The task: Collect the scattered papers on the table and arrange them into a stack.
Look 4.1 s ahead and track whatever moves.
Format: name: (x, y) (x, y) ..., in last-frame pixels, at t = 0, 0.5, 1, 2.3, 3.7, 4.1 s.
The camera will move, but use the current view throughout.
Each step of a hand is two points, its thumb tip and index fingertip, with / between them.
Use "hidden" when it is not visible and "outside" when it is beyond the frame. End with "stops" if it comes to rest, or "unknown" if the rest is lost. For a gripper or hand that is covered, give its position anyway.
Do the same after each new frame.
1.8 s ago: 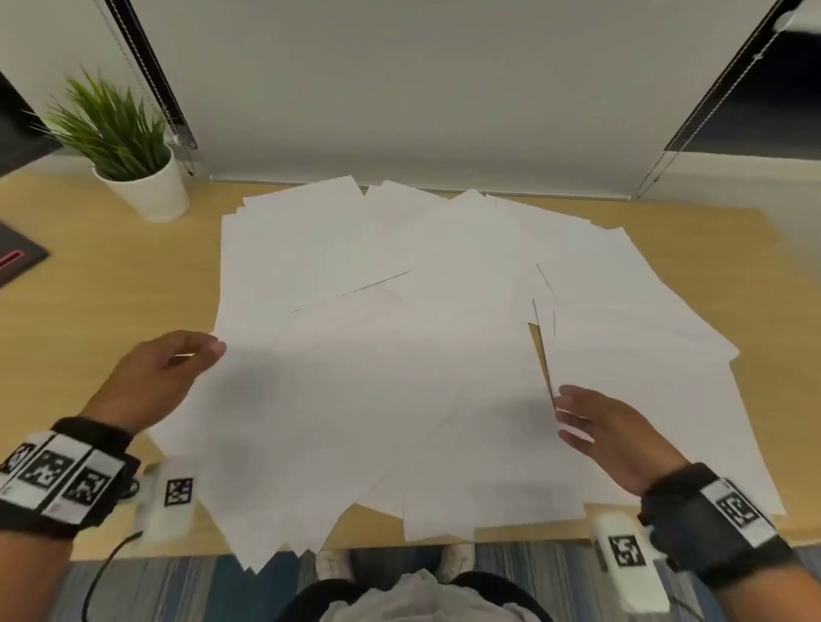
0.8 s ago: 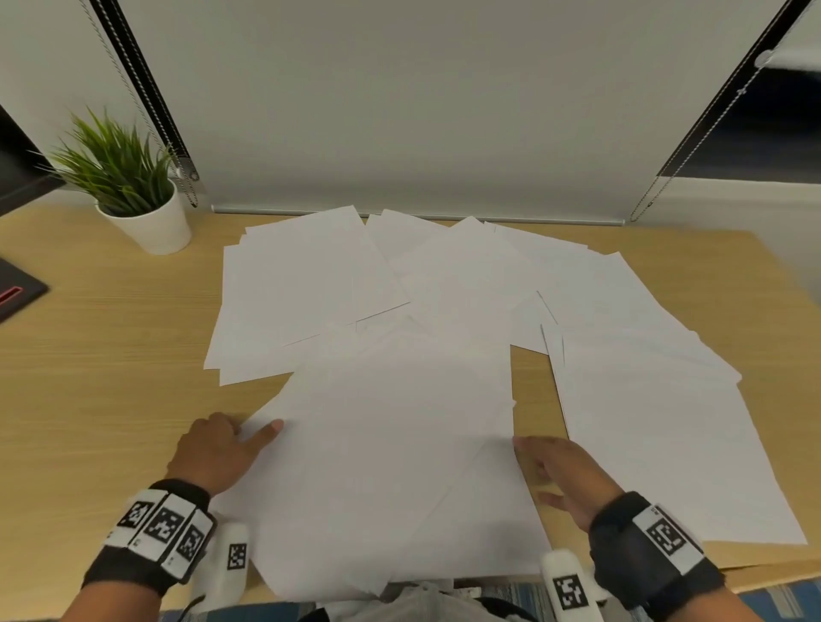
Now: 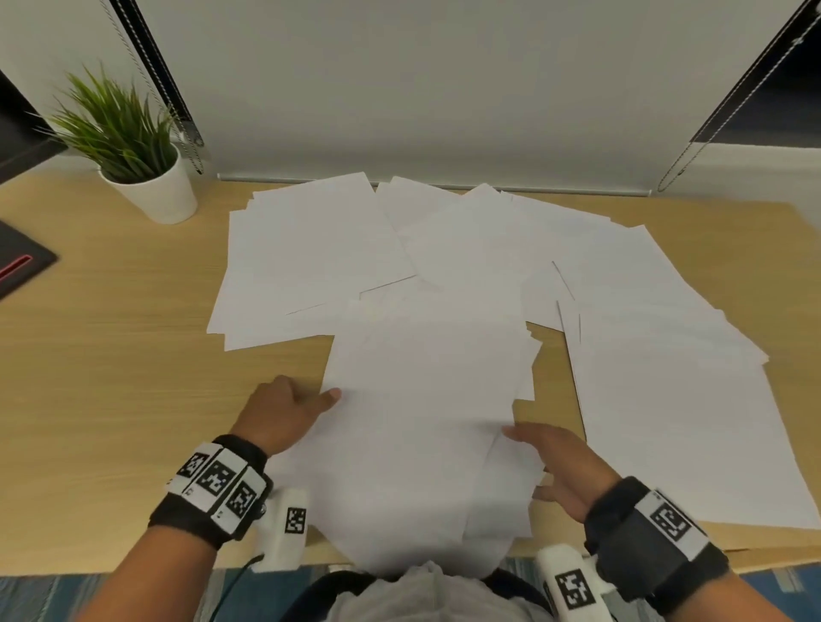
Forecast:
stack of white papers: (417, 430) (429, 418) (434, 417) (459, 414) (440, 388) (433, 390)
left hand: (340, 387)/(309, 395) (354, 383)/(328, 369) (344, 388)/(343, 384) (361, 381)/(348, 365) (392, 350)/(381, 376) (386, 356)/(367, 369)
right hand: (502, 430)/(504, 427) (527, 400)/(514, 392) (554, 426)/(544, 425) (584, 406)/(589, 399) (492, 380)/(506, 387) (498, 387)/(506, 381)

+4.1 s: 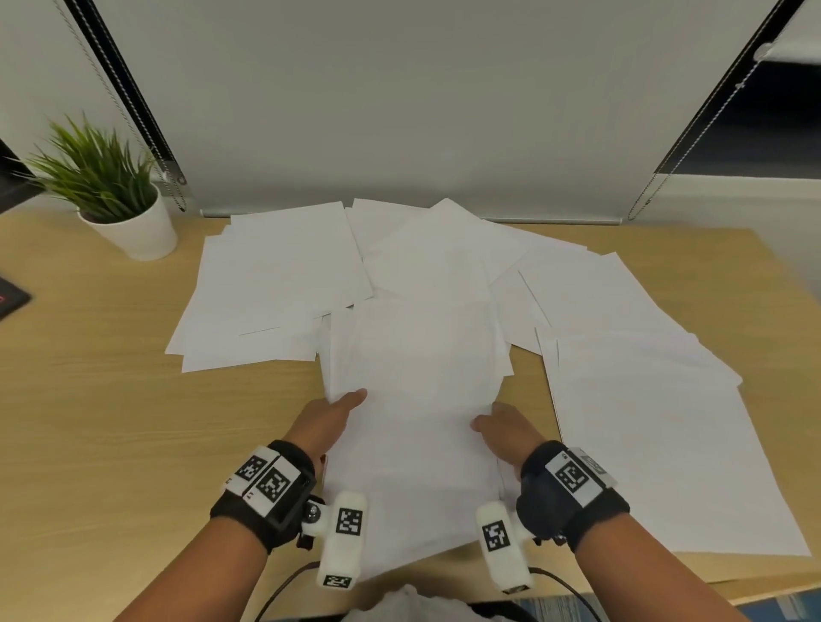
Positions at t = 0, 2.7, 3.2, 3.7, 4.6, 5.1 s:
stack of white papers: (413, 423) hidden hidden (351, 378) (368, 425) (366, 411)
few white paper sheets: (667, 442) hidden hidden (712, 381) hidden hidden

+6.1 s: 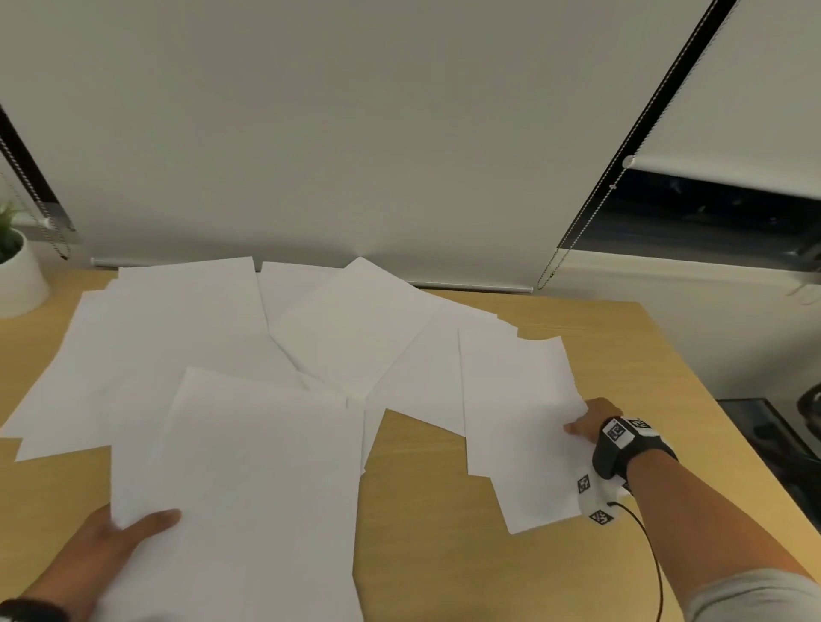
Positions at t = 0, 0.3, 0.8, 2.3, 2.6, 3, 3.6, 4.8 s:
stack of white papers: (244, 500) (249, 531) (223, 569) (249, 472) (254, 460) (254, 466) (253, 506) (345, 466)
few white paper sheets: (523, 423) (588, 366) (312, 340) hidden hidden hidden hidden hidden
few white paper sheets: (430, 365) (430, 365) hidden (412, 327) (413, 332) (415, 333) (483, 293) hidden
left hand: (181, 517)/(172, 500) (167, 512)/(178, 501) (112, 452)/(181, 470) (188, 488)/(171, 459) (187, 500)/(174, 459) (189, 498)/(172, 464) (178, 497)/(173, 467) (273, 469)/(279, 448)
right hand: (562, 428)/(582, 422) (621, 379)/(636, 375) (402, 378)/(402, 344) (374, 326)/(460, 349) (386, 340)/(446, 354) (402, 338)/(439, 341) (516, 283)/(533, 272) (388, 516)/(403, 490)

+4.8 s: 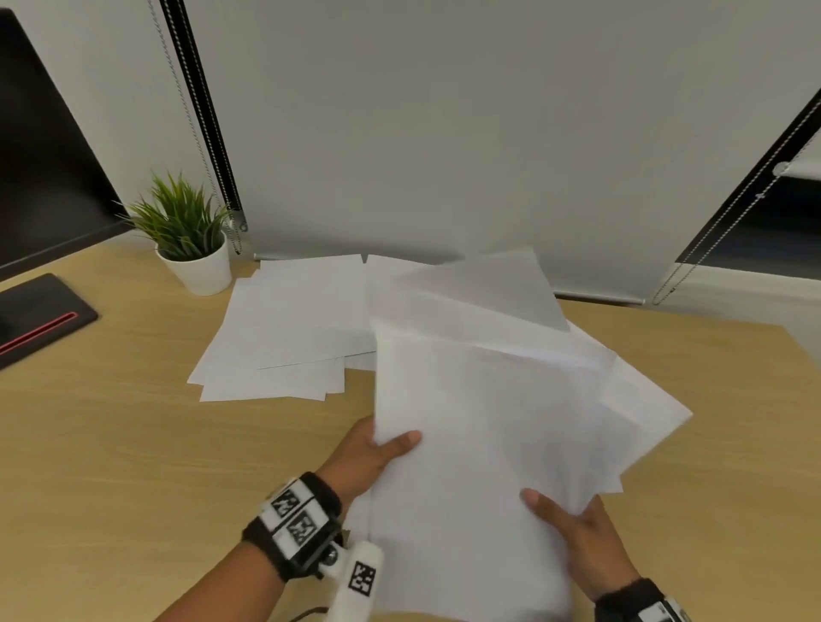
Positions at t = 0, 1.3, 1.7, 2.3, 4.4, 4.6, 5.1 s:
stack of white papers: (481, 442) hidden hidden (582, 498) stops
few white paper sheets: (289, 327) hidden hidden (294, 297) hidden hidden hidden
few white paper sheets: (391, 269) (391, 269) (391, 269) (391, 269) (441, 330) stops

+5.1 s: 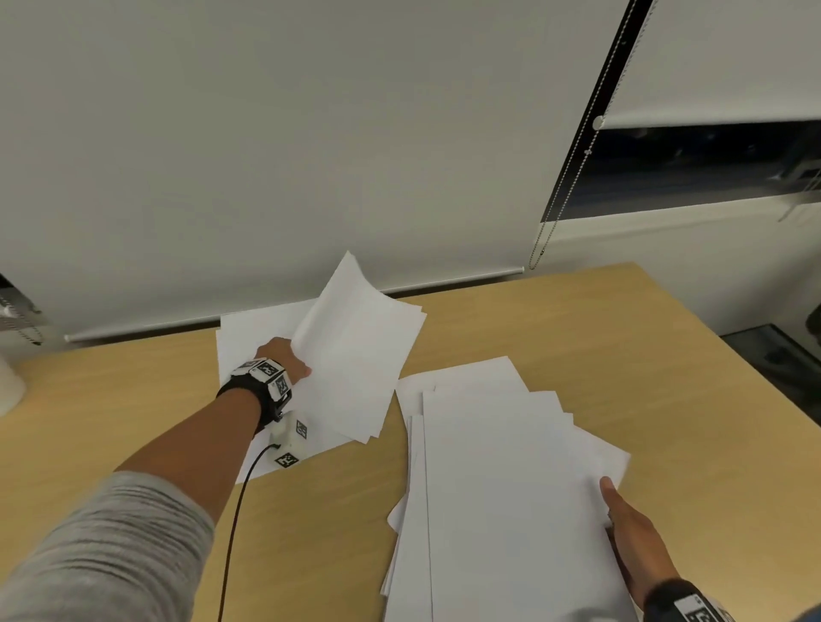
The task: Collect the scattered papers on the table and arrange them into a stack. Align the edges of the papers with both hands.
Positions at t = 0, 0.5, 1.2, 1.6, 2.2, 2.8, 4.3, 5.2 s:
stack of white papers: (513, 507) (513, 507) (513, 507) (513, 507) (506, 535) (457, 528) (284, 417) (304, 513)
few white paper sheets: (333, 365) (287, 374) (303, 363) (428, 473) hidden hidden hidden hidden
left hand: (313, 370)/(294, 358) (243, 384)/(217, 386) (267, 393)/(254, 394) (397, 454)/(385, 400) (455, 511)/(397, 475) (400, 520)/(361, 521) (124, 548)/(85, 538) outside/(153, 549)
right hand: (599, 478)/(585, 509) (599, 481)/(585, 507) (597, 484)/(582, 510) (624, 478)/(582, 498) (579, 529)/(574, 500) (522, 555)/(512, 504) (397, 494)/(393, 482) (370, 602)/(423, 558)

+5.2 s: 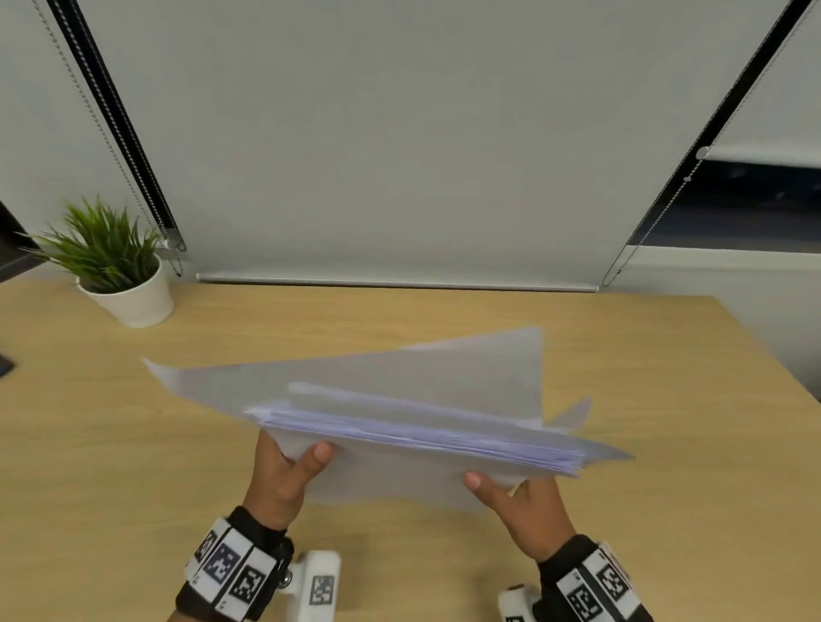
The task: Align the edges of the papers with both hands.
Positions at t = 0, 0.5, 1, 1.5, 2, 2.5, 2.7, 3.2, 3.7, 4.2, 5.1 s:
stack of white papers: (410, 430) (400, 427) (404, 433) (393, 403) (377, 399) (377, 394) (374, 405) (376, 331) (380, 357) (380, 379) (352, 364)
left hand: (334, 459)/(335, 405) (314, 454)/(312, 361) (256, 435)/(303, 403) (236, 418)/(296, 345) (251, 392)/(250, 312) (275, 408)/(295, 368) (309, 419)/(313, 398) (332, 382)/(319, 351) (313, 419)/(308, 384) (317, 402)/(317, 379) (326, 356)/(322, 328)
right hand: (478, 489)/(509, 484) (465, 464)/(515, 399) (463, 457)/(488, 415) (447, 440)/(485, 389) (440, 434)/(477, 382) (435, 441)/(467, 394) (433, 443)/(460, 394) (461, 397)/(487, 366) (447, 426)/(464, 385) (431, 450)/(433, 446) (440, 379)/(451, 342)

